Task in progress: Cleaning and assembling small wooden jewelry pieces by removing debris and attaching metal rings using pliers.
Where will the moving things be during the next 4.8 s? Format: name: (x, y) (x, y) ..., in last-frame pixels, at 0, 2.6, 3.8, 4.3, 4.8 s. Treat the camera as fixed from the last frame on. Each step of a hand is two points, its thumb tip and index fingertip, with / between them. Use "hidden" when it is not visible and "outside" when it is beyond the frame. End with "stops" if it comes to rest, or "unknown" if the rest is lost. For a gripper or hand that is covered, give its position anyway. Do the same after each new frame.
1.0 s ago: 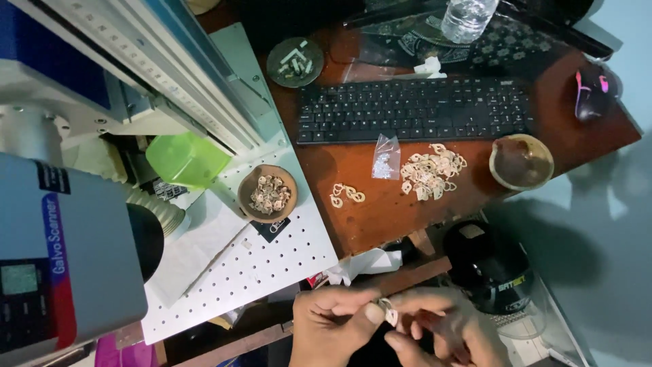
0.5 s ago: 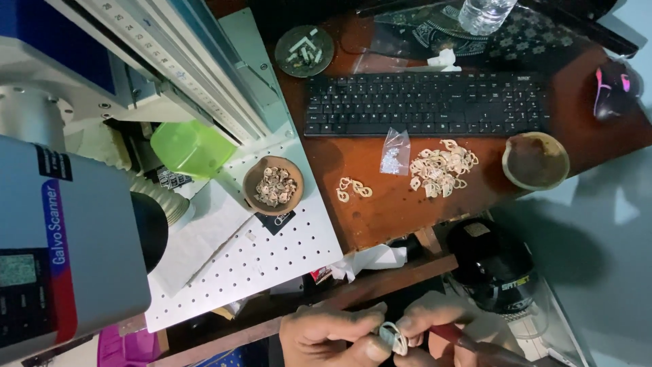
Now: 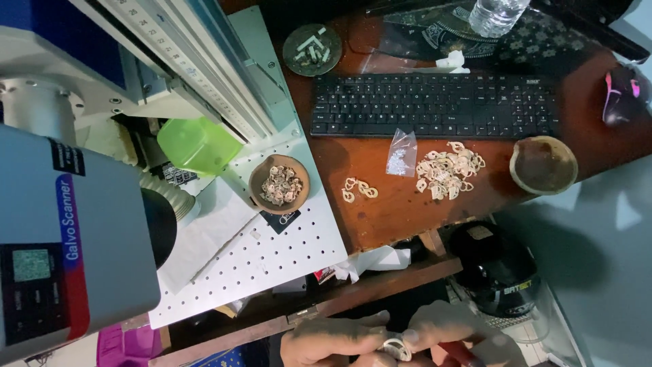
red-handled pliers: (455, 353) (449, 218) (449, 220) (447, 219) (401, 222)
wooden heart-shaped jewelry piece: (396, 350) hidden hidden (351, 202) (358, 200)
left hand: outside/(381, 330) outside (351, 205)/(346, 186) (349, 204)/(342, 193) (376, 189)/(377, 183)
right hand: (466, 343)/(409, 333) (432, 218)/(443, 230) (430, 219)/(440, 228) (428, 221)/(433, 219) (393, 233)/(398, 226)

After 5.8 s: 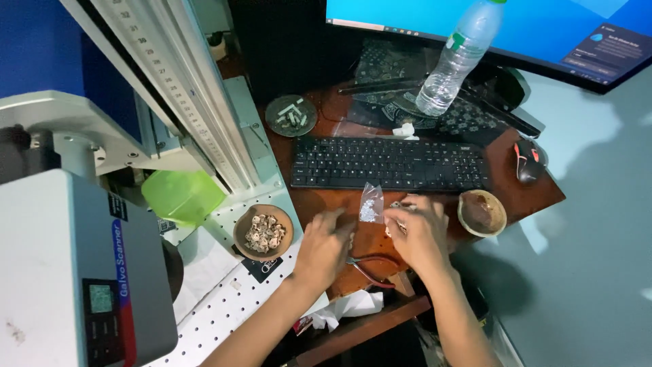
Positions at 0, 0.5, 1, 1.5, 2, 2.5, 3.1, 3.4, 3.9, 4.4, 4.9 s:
left hand: (350, 237)/(354, 227) (344, 241)/(364, 218) (341, 236)/(355, 218) (340, 235)/(355, 224) (340, 232)/(357, 223) (339, 233)/(356, 222) (339, 233)/(356, 223) (339, 235)/(357, 224) (339, 234)/(356, 223) stops
right hand: (388, 222)/(386, 215) (395, 229)/(395, 224) (379, 230)/(379, 223) (375, 228)/(376, 225) (372, 228)/(375, 223) (372, 227)/(371, 223) (372, 227)/(369, 223) (373, 228)/(368, 225) (381, 231)/(367, 224) (381, 235)/(363, 228) (377, 232)/(361, 228)

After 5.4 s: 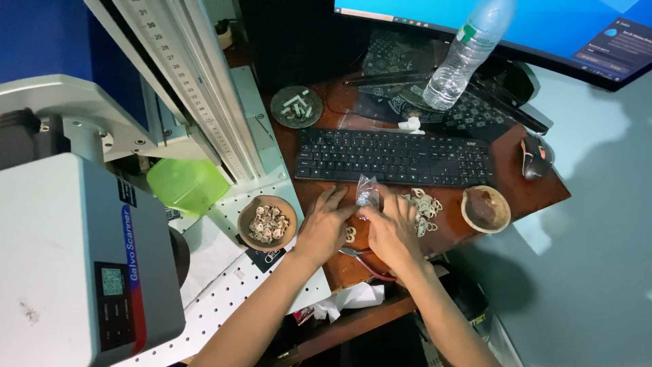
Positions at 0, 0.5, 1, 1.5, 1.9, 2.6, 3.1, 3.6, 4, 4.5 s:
wooden heart-shaped jewelry piece: hidden hidden hidden hidden hidden hidden hidden (332, 223) (333, 223) (379, 268)
left hand: (341, 224)/(355, 211) (340, 223)/(357, 212) (341, 222)/(358, 212) (340, 223)/(358, 212) (340, 223)/(358, 212) (341, 212)/(355, 190) (340, 216)/(355, 197) (319, 222)/(333, 218) (329, 224)/(330, 221) (374, 276)/(371, 275)
right hand: (374, 222)/(363, 217) (383, 225)/(368, 218) (383, 225)/(365, 220) (391, 227)/(373, 221) (391, 228)/(372, 221) (379, 240)/(381, 242) (360, 271)/(365, 250) (364, 268)/(367, 255) (365, 269)/(367, 255) (385, 276)/(379, 273)

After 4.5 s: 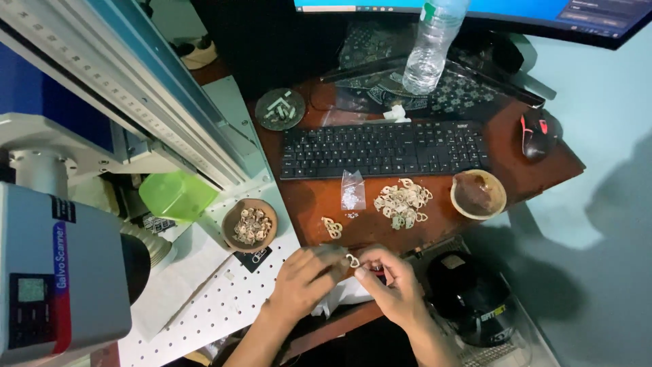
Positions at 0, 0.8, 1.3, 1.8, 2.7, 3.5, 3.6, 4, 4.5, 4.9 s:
wooden heart-shaped jewelry piece: (351, 261) (341, 289) (338, 281) (311, 300) (301, 284) (351, 241) (364, 246) (369, 266) (368, 267) (372, 271)
left hand: (344, 270)/(341, 269) (335, 294)/(338, 288) (326, 288)/(328, 281) (298, 301)/(307, 297) (295, 287)/(300, 285) (339, 244)/(337, 251) (350, 249)/(347, 254) (356, 272)/(360, 265) (358, 275)/(363, 265) (361, 281)/(366, 271)
right hand: (359, 269)/(355, 267) (348, 288)/(351, 295) (347, 282)/(352, 291) (353, 239)/(352, 232) (347, 215)/(350, 210) (372, 251)/(375, 245) (380, 254)/(379, 248) (382, 264)/(385, 265) (380, 262)/(383, 261) (382, 266)/(384, 268)

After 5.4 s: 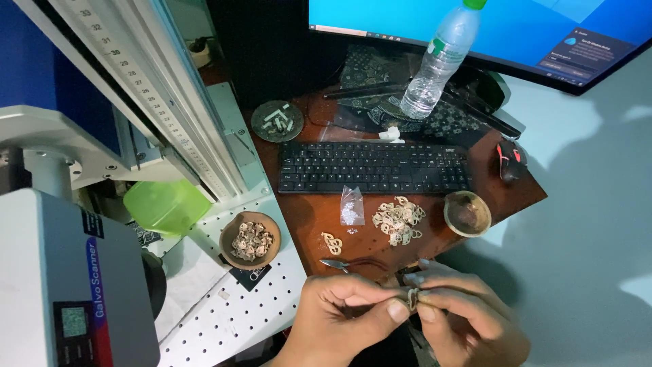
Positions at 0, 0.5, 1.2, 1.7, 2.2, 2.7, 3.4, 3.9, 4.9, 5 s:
wooden heart-shaped jewelry piece: (413, 298) (410, 301) (409, 303) (411, 308) (399, 271) (399, 266) (395, 265) (402, 272) (408, 292) (407, 291)
left hand: (403, 307)/(407, 300) (397, 303)/(400, 301) (393, 302)/(399, 299) (395, 305)/(397, 308) (389, 273)/(392, 272) (390, 267)/(395, 272) (390, 271)/(389, 284) (398, 281)/(395, 292) (402, 296)/(403, 314) (404, 297)/(404, 316)
right hand: (428, 296)/(424, 290) (425, 303)/(420, 298) (420, 316)/(423, 306) (416, 320)/(424, 310) (406, 278)/(419, 265) (411, 262)/(420, 252) (411, 261)/(402, 273) (403, 270)/(406, 284) (412, 295)/(408, 306) (408, 295)/(406, 302)

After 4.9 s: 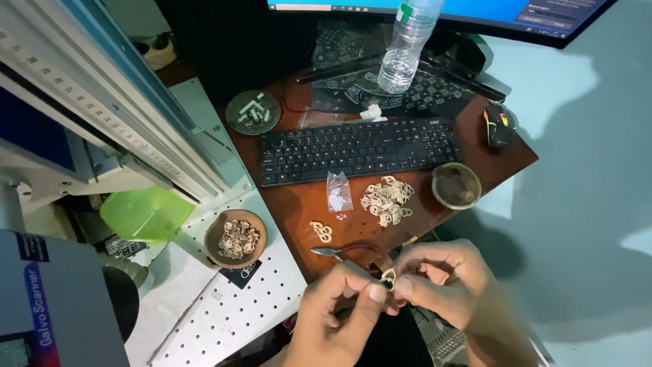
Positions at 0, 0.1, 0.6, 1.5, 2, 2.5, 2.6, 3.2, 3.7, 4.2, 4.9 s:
red-handled pliers: (345, 254) (345, 254) (345, 254) (345, 254) (345, 254) (344, 256) (351, 256) (454, 326) (439, 318) (441, 322) (444, 326)
wooden heart-shaped jewelry piece: (388, 278) (387, 277) (375, 296) (360, 315) (355, 317) (351, 326) (352, 323) (369, 333) (370, 337) stops
left hand: (380, 283)/(384, 301) (382, 284)/(385, 303) (367, 294)/(363, 310) (362, 338)/(349, 305) (358, 334)/(343, 304) (355, 346)/(344, 312) (353, 346)/(342, 310) (374, 353)/(358, 323) (373, 354)/(357, 330) (374, 354)/(356, 330) (379, 354)/(359, 336)
right hand: (393, 280)/(392, 291) (390, 280)/(390, 287) (383, 292)/(383, 307) (373, 308)/(391, 331) (363, 279)/(358, 261) (355, 272)/(360, 260) (356, 275)/(359, 265) (446, 323)/(460, 339) (433, 325)/(451, 323) (435, 329)/(452, 328) (441, 336)/(456, 333)

